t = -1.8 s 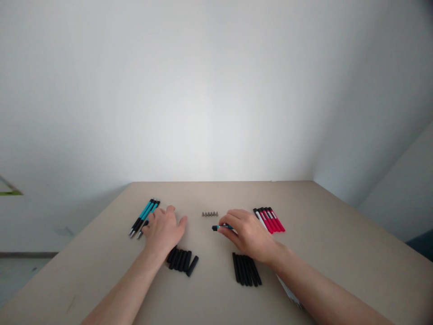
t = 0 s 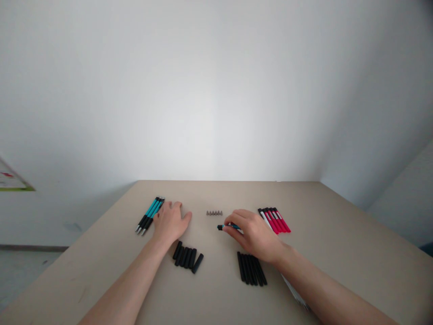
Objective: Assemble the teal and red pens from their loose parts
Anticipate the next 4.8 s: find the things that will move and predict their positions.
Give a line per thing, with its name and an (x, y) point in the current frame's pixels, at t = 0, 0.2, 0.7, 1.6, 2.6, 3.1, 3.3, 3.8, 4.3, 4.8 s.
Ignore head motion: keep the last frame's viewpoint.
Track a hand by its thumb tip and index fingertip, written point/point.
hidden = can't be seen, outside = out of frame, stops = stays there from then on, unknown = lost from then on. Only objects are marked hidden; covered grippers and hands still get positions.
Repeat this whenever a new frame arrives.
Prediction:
teal pen barrel with black end: (227, 227) (228, 227) (227, 227) (230, 227) (231, 228) (230, 228) (226, 228) (217, 217) (205, 201) (208, 207)
assembled teal and black pen: (154, 217) (153, 218) (154, 216) (163, 206) (162, 206) (155, 216) stops
left hand: (187, 212)/(181, 206) (187, 212)/(180, 206) (187, 213)/(180, 207) (160, 208)/(154, 208) (156, 211)/(151, 210) (216, 224)/(218, 215) (220, 233)/(222, 229) (207, 220)/(212, 221) (201, 209)/(202, 210) (203, 213)/(206, 215)
right hand: (225, 227)/(226, 228) (225, 227)/(226, 228) (225, 227)/(226, 228) (228, 228)/(228, 229) (229, 228)/(228, 229) (226, 231)/(226, 229) (222, 233)/(223, 230) (232, 217)/(228, 216) (246, 208)/(244, 210) (268, 242)/(265, 243)

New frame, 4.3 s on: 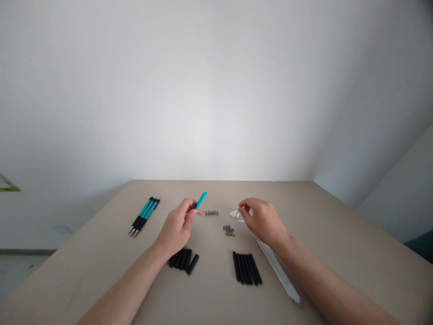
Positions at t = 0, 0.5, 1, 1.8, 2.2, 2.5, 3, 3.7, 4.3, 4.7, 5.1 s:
teal pen barrel with black end: (200, 201) (204, 208) (207, 211) (209, 216) (209, 224) (210, 220) (211, 218) (212, 219) stops
white ink refill: hidden hidden hidden (270, 271) (261, 256) (253, 243) (239, 220) (252, 222) (243, 215) stops
left hand: (196, 210)/(198, 211) (198, 213)/(202, 215) (201, 216)/(204, 218) (202, 218)/(207, 219) (203, 219)/(210, 221) (203, 219)/(208, 220) (202, 218)/(207, 218) (202, 221)/(207, 221) stops
right hand: (242, 208)/(240, 211) (263, 242)/(260, 243) (260, 243)/(261, 244) (254, 243)/(254, 249) (248, 233)/(247, 238) (245, 221)/(237, 221) (246, 209)/(240, 207) (239, 220)/(232, 221) (242, 218)/(244, 224) (243, 218)/(245, 224) (239, 212)/(237, 215)

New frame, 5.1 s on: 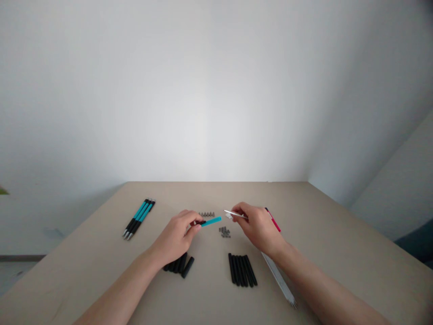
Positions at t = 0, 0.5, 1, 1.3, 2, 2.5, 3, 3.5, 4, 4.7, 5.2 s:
teal pen barrel with black end: (210, 222) (211, 222) (211, 225) (211, 226) (210, 226) (208, 228) (209, 229) (202, 213) (189, 205) (185, 214) (187, 224)
white ink refill: (240, 215) (238, 225) (236, 228) (235, 230) (236, 225) (240, 233) (227, 229) (205, 196) (184, 185) (187, 195) (194, 203)
left hand: (199, 225)/(205, 225) (199, 226)/(205, 227) (200, 227)/(205, 229) (201, 228)/(206, 231) (199, 227)/(204, 229) (197, 226)/(204, 230) (200, 229)/(205, 232) (201, 221)/(202, 222) (196, 216)/(196, 207) (191, 206)/(194, 210) (194, 209)/(194, 217)
right hand: (235, 214)/(232, 217) (229, 221)/(227, 221) (228, 226)/(224, 225) (227, 227)/(223, 227) (226, 226)/(222, 228) (231, 236)/(222, 237) (223, 235)/(217, 234) (223, 227)/(219, 213) (230, 223)/(226, 221) (238, 235)/(232, 234) (232, 237)/(232, 240)

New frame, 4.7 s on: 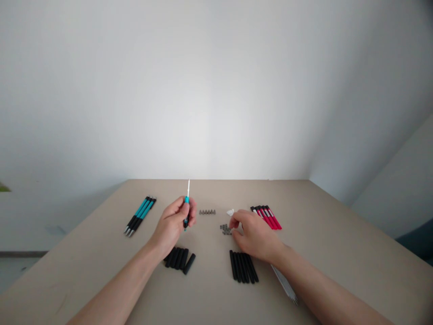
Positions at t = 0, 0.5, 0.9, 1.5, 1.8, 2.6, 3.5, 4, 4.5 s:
teal pen barrel with black end: (186, 210) (188, 220) (190, 228) (191, 230) (193, 231) (194, 228) (190, 222) stops
white ink refill: (188, 191) (195, 199) (207, 222) (209, 226) (209, 227) (209, 223) (206, 213) stops
small metal spring: hidden (227, 233) (221, 221) (222, 223) (220, 225) (213, 221) (209, 211) stops
silver cone pen tip: (214, 211) (214, 211) (214, 211) (214, 211) (214, 211) (214, 211) hidden hidden (208, 228)
left hand: (192, 202)/(195, 206) (195, 205)/(195, 213) (204, 222)/(199, 235) (206, 225)/(201, 238) (207, 227)/(203, 239) (208, 223)/(209, 233) (203, 216)/(204, 222) stops
right hand: (239, 232)/(233, 231) (234, 233)/(233, 236) (231, 222)/(229, 227) (231, 222)/(228, 227) (229, 223)/(227, 228) (227, 216)/(220, 214) unknown

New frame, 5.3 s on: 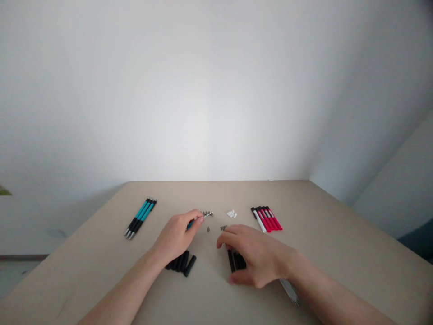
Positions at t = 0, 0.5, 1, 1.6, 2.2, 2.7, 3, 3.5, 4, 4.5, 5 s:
teal pen barrel with black end: (190, 224) (193, 231) (193, 230) (194, 229) (194, 231) (197, 234) (197, 233) (200, 237) (200, 234) stops
white ink refill: (206, 216) (212, 226) (211, 223) (210, 223) (212, 225) (215, 229) (214, 229) (209, 235) hidden hidden hidden
small metal spring: (209, 214) (216, 224) (215, 222) (214, 222) (216, 224) (218, 229) (218, 228) hidden hidden hidden hidden
black lower pen tube: (231, 261) (223, 227) (245, 230) (265, 233) (253, 227) (232, 228) (233, 227) (220, 234) (215, 229) stops
left hand: (202, 219)/(204, 226) (209, 226)/(209, 237) (208, 225)/(209, 233) (208, 225)/(209, 234) (209, 228)/(208, 237) (211, 231)/(210, 241) (211, 230)/(209, 241) (209, 239)/(206, 247) (209, 237)/(210, 239) (212, 233)/(213, 238) (211, 239)/(209, 238)
right hand: (234, 284)/(221, 252) (223, 240)/(222, 211) (231, 224)/(221, 212) (257, 214)/(256, 218) (251, 226)/(247, 228) (226, 232)/(219, 225) (230, 229)/(222, 222) (216, 238)/(209, 233) (223, 230)/(212, 225) (219, 229)/(213, 228) (221, 233)/(212, 228)

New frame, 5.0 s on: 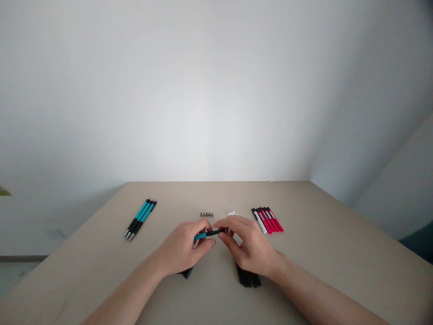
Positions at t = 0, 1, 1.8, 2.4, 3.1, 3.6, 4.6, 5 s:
teal pen barrel with black end: (200, 236) (200, 237) (200, 238) (196, 237) hidden hidden hidden (188, 228)
black lower pen tube: (216, 232) (216, 233) (216, 233) (215, 231) (205, 220) (204, 220) (203, 218) (199, 220)
left hand: (213, 242)/(210, 241) (212, 243)/(207, 240) (215, 237)/(206, 249) (212, 233)/(204, 246) (205, 223)/(203, 230) (202, 220)/(192, 237) (204, 221)/(198, 237) (203, 220)/(196, 234)
right hand: (223, 236)/(214, 231) (222, 236)/(218, 237) (220, 238)/(217, 238) (225, 226)/(219, 226) (233, 220)/(224, 220) (233, 223)/(224, 223) (235, 225)/(223, 224) (235, 219)/(224, 217)

